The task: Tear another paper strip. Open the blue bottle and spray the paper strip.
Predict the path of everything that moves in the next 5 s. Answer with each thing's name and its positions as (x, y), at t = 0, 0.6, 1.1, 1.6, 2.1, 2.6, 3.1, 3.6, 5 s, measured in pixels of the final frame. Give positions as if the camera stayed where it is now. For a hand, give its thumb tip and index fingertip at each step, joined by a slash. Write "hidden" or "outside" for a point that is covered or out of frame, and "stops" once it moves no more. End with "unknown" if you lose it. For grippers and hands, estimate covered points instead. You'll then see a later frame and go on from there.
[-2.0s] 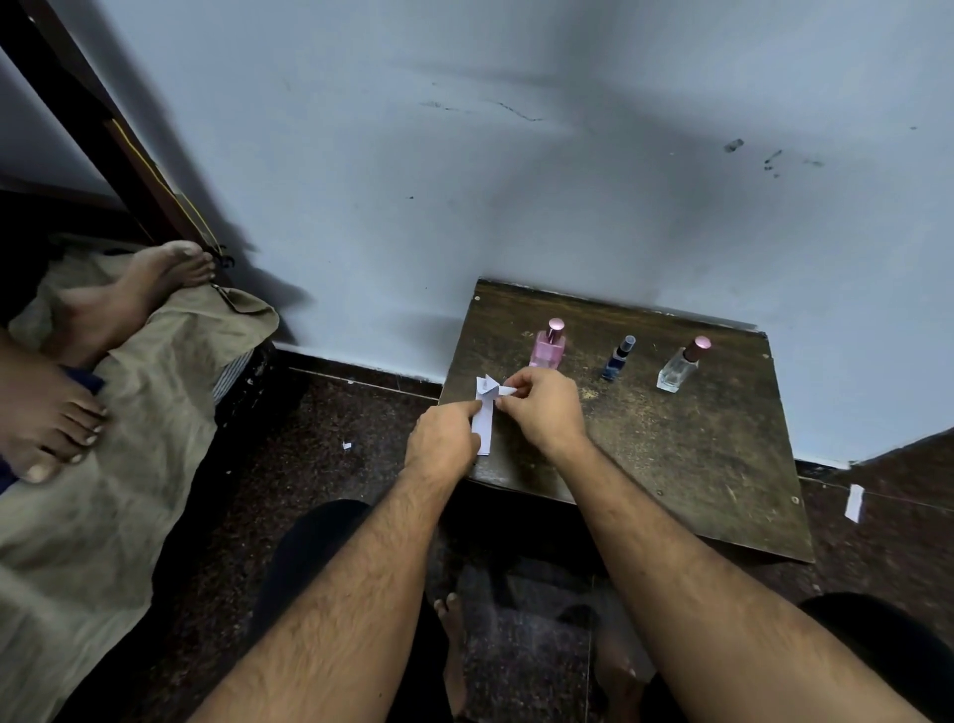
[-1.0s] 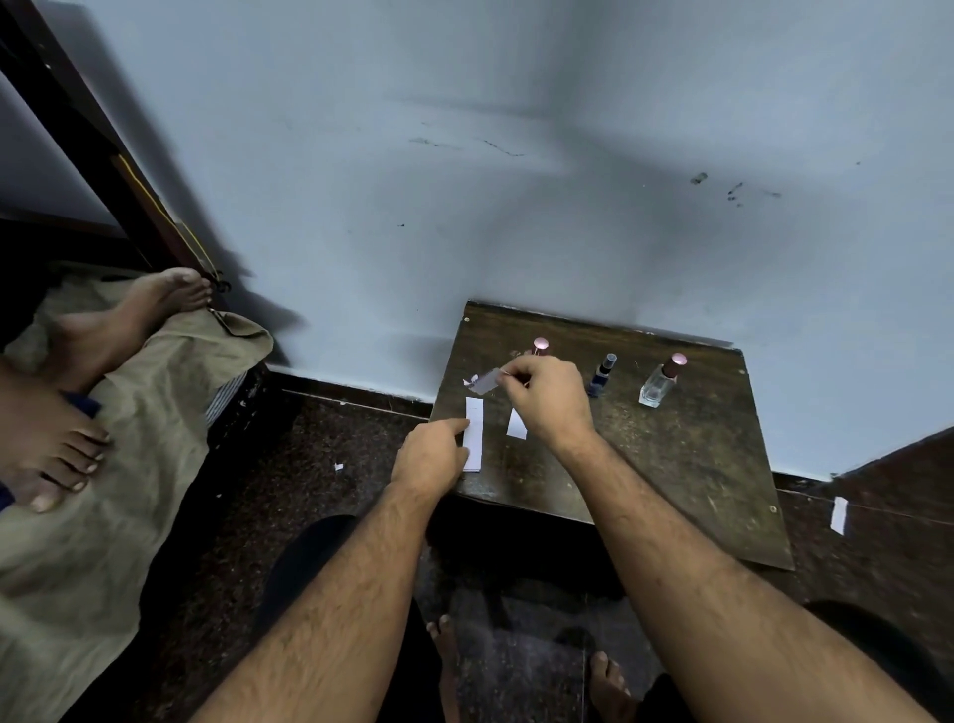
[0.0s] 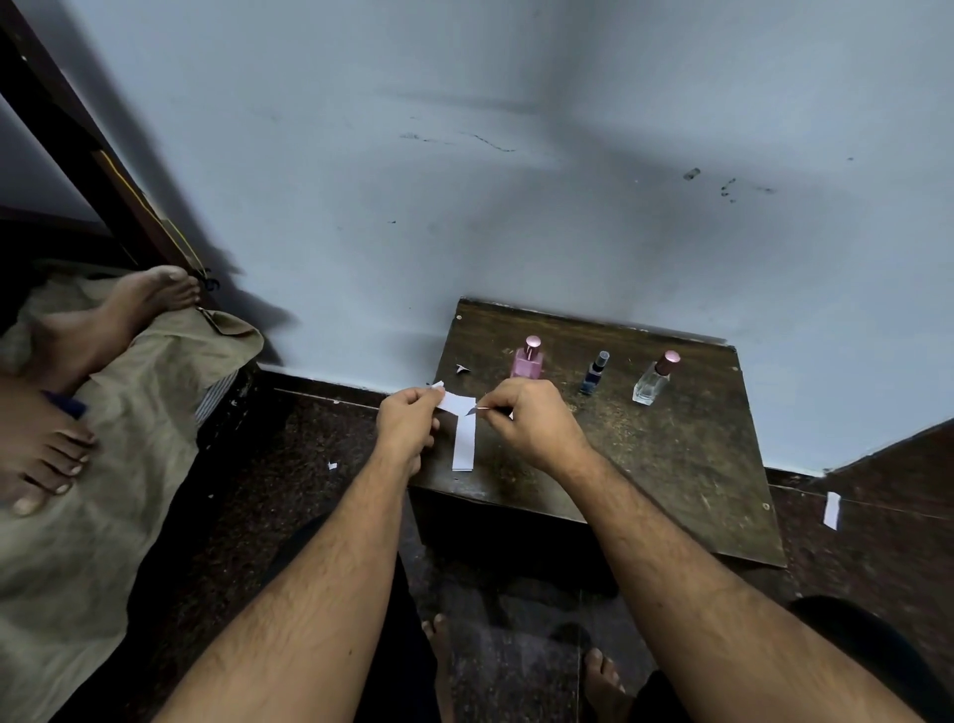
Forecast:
white paper strip: (456, 402) (506, 376) (594, 354) (617, 373) (571, 413) (560, 417) (564, 418) (602, 402) (589, 388)
small blue spray bottle: (593, 376) (593, 376) (593, 376) (593, 376) (593, 376) (595, 373) (603, 387) (634, 404) (646, 409)
small clear bottle cap: (602, 358) (602, 358) (602, 358) (602, 358) (602, 358) (601, 357) (605, 354) (640, 366) hidden
left hand: (442, 389)/(444, 403) (496, 360)/(494, 385) (575, 335)/(576, 343) (596, 348)/(597, 354) (556, 388)/(559, 397) (548, 394)/(535, 380) (564, 380)/(566, 375) (637, 349)/(629, 355) (618, 337)/(605, 370)
right hand: (484, 409)/(477, 407) (537, 390)/(526, 384) (634, 401)/(612, 380) (649, 410)/(652, 407) (621, 399)/(626, 385) (595, 381)/(599, 367) (602, 389)/(602, 382) (634, 398)/(628, 392) (637, 403)/(627, 421)

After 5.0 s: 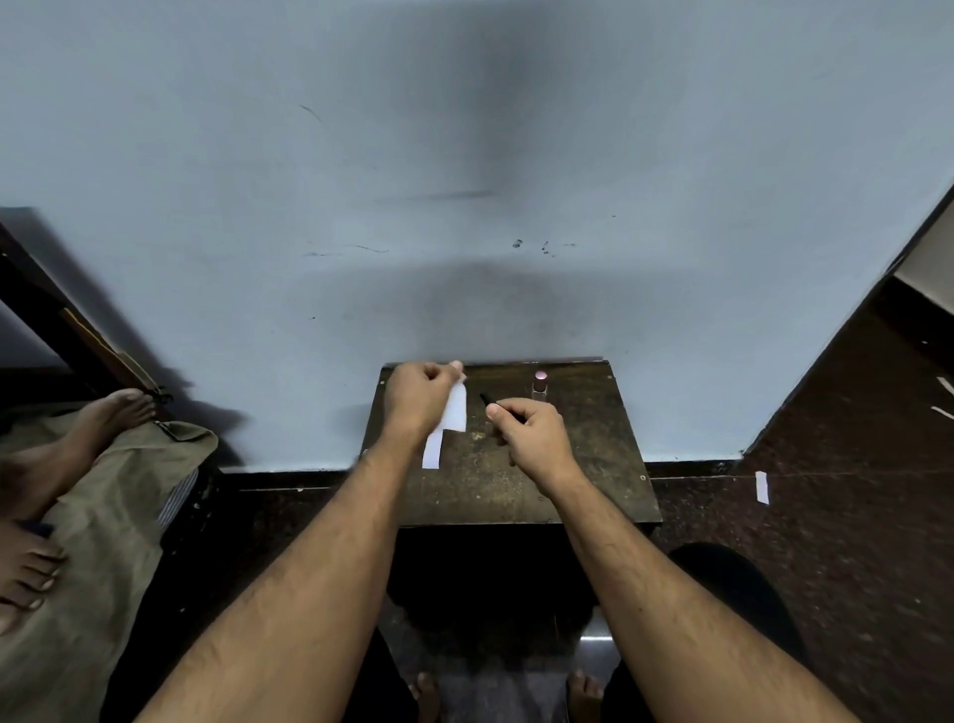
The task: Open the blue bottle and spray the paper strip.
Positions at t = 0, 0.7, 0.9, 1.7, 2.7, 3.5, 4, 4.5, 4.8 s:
white paper strip: (455, 405) (457, 449) (469, 463) (491, 440) (466, 404) (470, 270) (478, 246) (474, 251) (471, 257)
small blue spray bottle: (495, 411) (527, 419) (530, 422) (528, 418) (528, 404) (605, 290) (591, 256) (584, 254) (590, 259)
left hand: (465, 365)/(464, 390) (463, 415)/(456, 425) (473, 427)/(468, 432) (483, 412)/(474, 416) (459, 390)/(446, 375) (437, 265)/(429, 267) (437, 239)/(429, 241) (431, 242)/(419, 244) (430, 247)/(418, 249)
right hand: (491, 409)/(486, 424) (524, 417)/(523, 416) (527, 422)/(526, 423) (522, 429)/(525, 427) (524, 403)/(514, 364) (573, 276)/(569, 237) (553, 244)/(546, 192) (558, 247)/(551, 207) (566, 251)/(562, 215)

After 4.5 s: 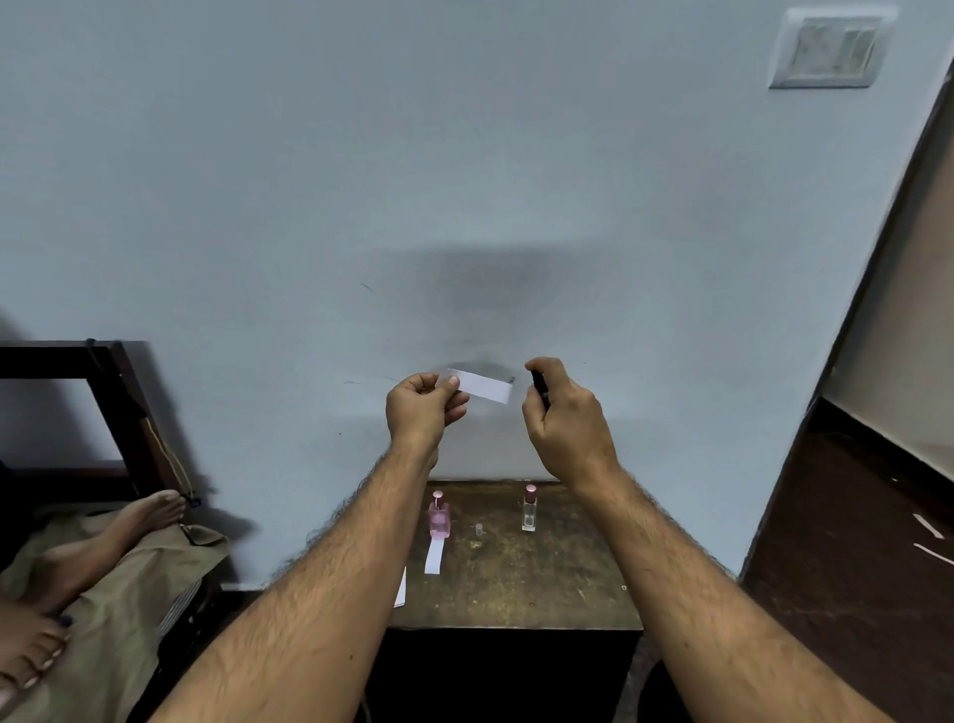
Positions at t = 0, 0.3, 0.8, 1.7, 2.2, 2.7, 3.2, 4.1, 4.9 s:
white paper strip: (480, 386) (478, 390) (478, 390) (472, 398) (456, 422) (441, 484) (438, 531) (452, 552) (457, 563)
small blue spray bottle: (541, 392) (545, 394) (545, 394) (557, 395) (547, 411) (517, 481) (503, 508) (492, 523) (488, 511)
left hand: (452, 379)/(443, 380) (451, 383)/(442, 383) (456, 384)/(449, 383) (451, 392)/(445, 392) (434, 415)/(430, 413) (424, 477)/(420, 476) (423, 522)/(422, 521) (443, 536)/(443, 532) (450, 546)/(451, 540)
right hand: (533, 386)/(529, 363) (538, 389)/(536, 368) (538, 390)/(536, 369) (543, 390)/(550, 355) (539, 412)/(547, 376) (511, 477)/(517, 460) (499, 512)/(501, 502) (490, 525)/(493, 512) (479, 502)/(479, 502)

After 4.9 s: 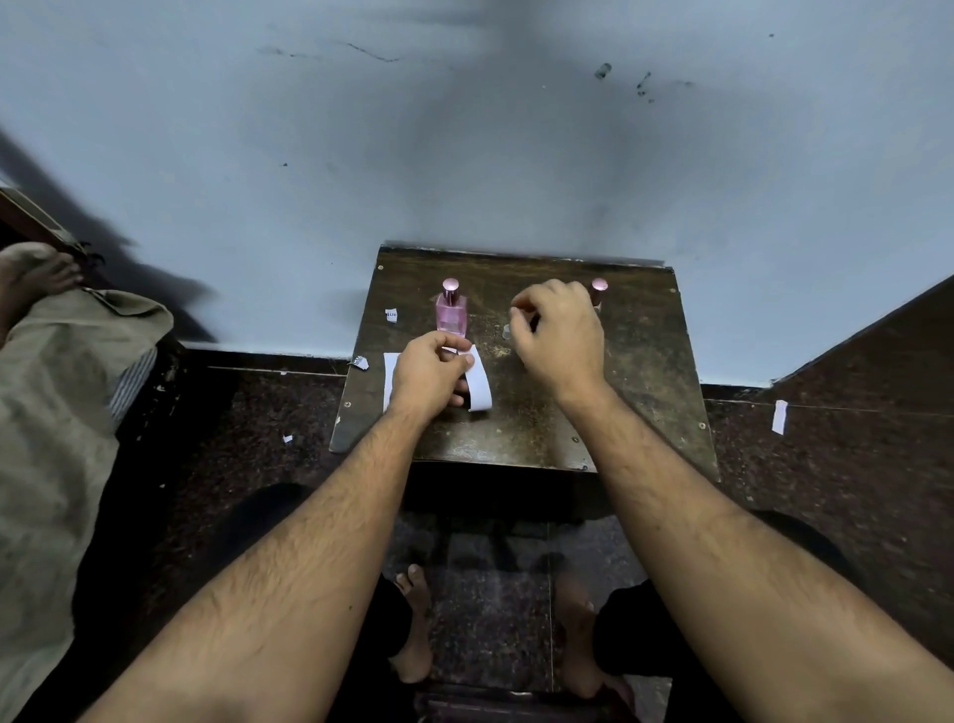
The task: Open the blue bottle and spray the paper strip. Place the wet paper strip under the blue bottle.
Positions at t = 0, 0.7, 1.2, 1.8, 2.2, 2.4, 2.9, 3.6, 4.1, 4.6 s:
white paper strip: (477, 380) (480, 383) (490, 376) (512, 387) (514, 386) (514, 386) (506, 386) (494, 378) stops
small clear bottle cap: (507, 332) (517, 310) (526, 291) (537, 323) (536, 323) (537, 323) (539, 316) (524, 298) stops
left hand: (466, 357)/(468, 350) (474, 364)/(471, 354) (483, 358)/(483, 345) (515, 360)/(527, 320) (516, 359)/(526, 321) (515, 360)/(527, 320) (507, 362)/(510, 322) (492, 360)/(484, 362) (495, 356)/(491, 358) (505, 358)/(495, 349)
right hand: (519, 306)/(518, 304) (516, 311)/(509, 304) (531, 285)/(522, 280) (542, 313)/(532, 306) (539, 311)/(532, 305) (538, 314)/(531, 310) (538, 344)/(539, 320) (522, 323)/(520, 305) (534, 331)/(536, 315) (538, 348)/(539, 349)

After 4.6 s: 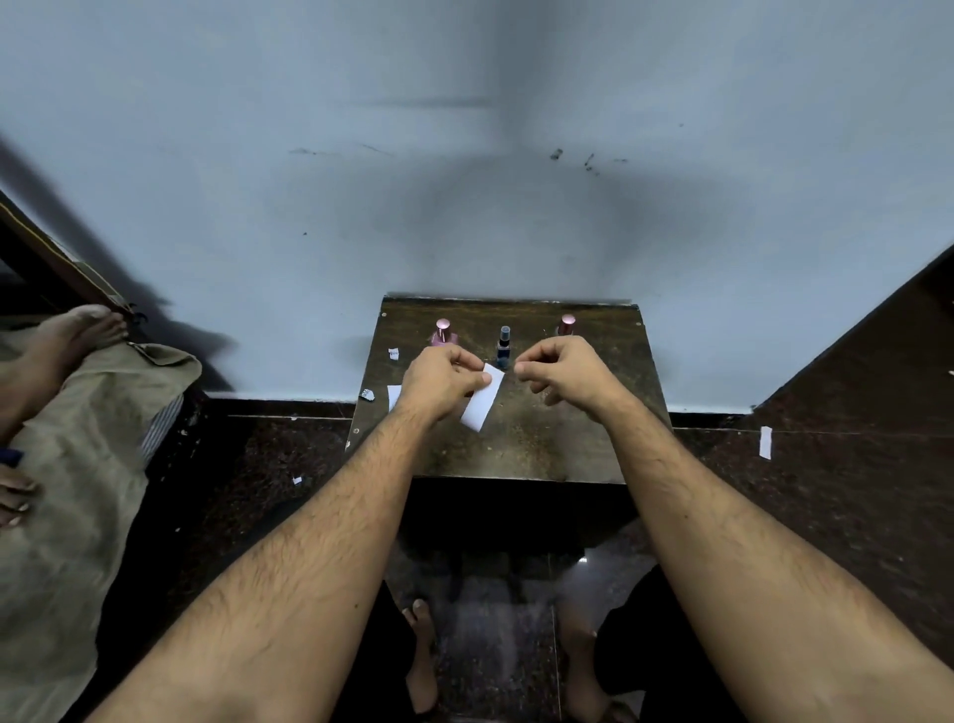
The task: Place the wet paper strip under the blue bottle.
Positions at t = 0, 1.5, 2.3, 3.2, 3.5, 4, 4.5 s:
white paper strip: (481, 398) (577, 244) (628, 248) (711, 69) (648, 180) (664, 138) (622, 202)
left hand: (490, 381)/(481, 373) (457, 316)/(450, 303) (475, 373)/(439, 317) (486, 318)/(446, 257) (496, 312)/(453, 250) (478, 315)/(438, 259) (484, 316)/(445, 260)
right hand: (516, 370)/(518, 372) (617, 208)/(623, 198) (657, 263)/(682, 243) (768, 84)/(842, 70) (715, 176)/(774, 161) (735, 132)/(807, 114) (683, 199)/(729, 180)

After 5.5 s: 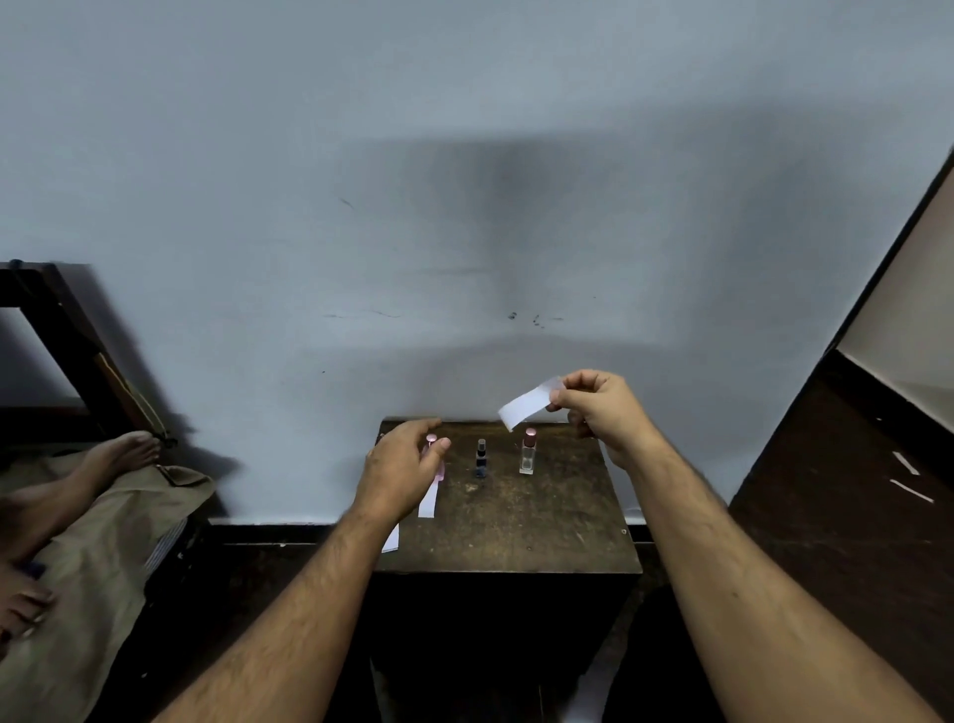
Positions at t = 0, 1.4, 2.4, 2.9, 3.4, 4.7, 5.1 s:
white paper strip: (529, 404) (482, 497) stops
left hand: (444, 438)/(438, 421) (457, 514)/(474, 509) (462, 495)/(467, 490) (475, 489)/(482, 487) (471, 491)/(473, 486) (471, 483)/(473, 482) (472, 483)/(474, 481)
right hand: (552, 399)/(556, 394) (498, 488)/(495, 485) (488, 482)/(484, 478) (487, 487)/(490, 475) (482, 467)/(483, 454) stops

